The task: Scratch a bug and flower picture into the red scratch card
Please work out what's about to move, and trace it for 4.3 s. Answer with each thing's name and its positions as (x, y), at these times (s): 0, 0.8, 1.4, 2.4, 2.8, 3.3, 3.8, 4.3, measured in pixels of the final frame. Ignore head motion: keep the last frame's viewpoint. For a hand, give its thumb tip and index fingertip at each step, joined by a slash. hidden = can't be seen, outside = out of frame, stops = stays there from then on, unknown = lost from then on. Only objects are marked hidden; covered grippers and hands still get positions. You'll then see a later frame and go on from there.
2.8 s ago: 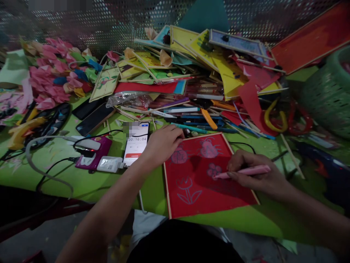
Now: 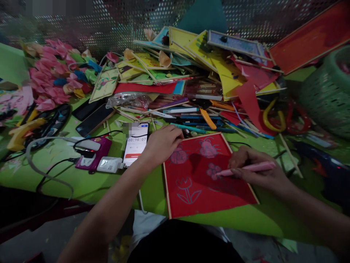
pink marker pen: (246, 169) (253, 157) (267, 148) (267, 191) (265, 193) (262, 193) (264, 193) (267, 191)
red scratch card with wooden frame: (204, 174) (199, 174) (198, 174) stops
left hand: (178, 139)/(181, 141) (175, 138)/(176, 140) (175, 139)/(176, 140) (230, 240)/(235, 214) (225, 224)/(235, 212) stops
right hand: (231, 168)/(238, 170) (243, 156)/(243, 156) (250, 145)/(250, 142) (255, 184)/(257, 187) (251, 185)/(255, 191) (249, 184)/(252, 190) (250, 184)/(254, 192) (252, 182)/(257, 190)

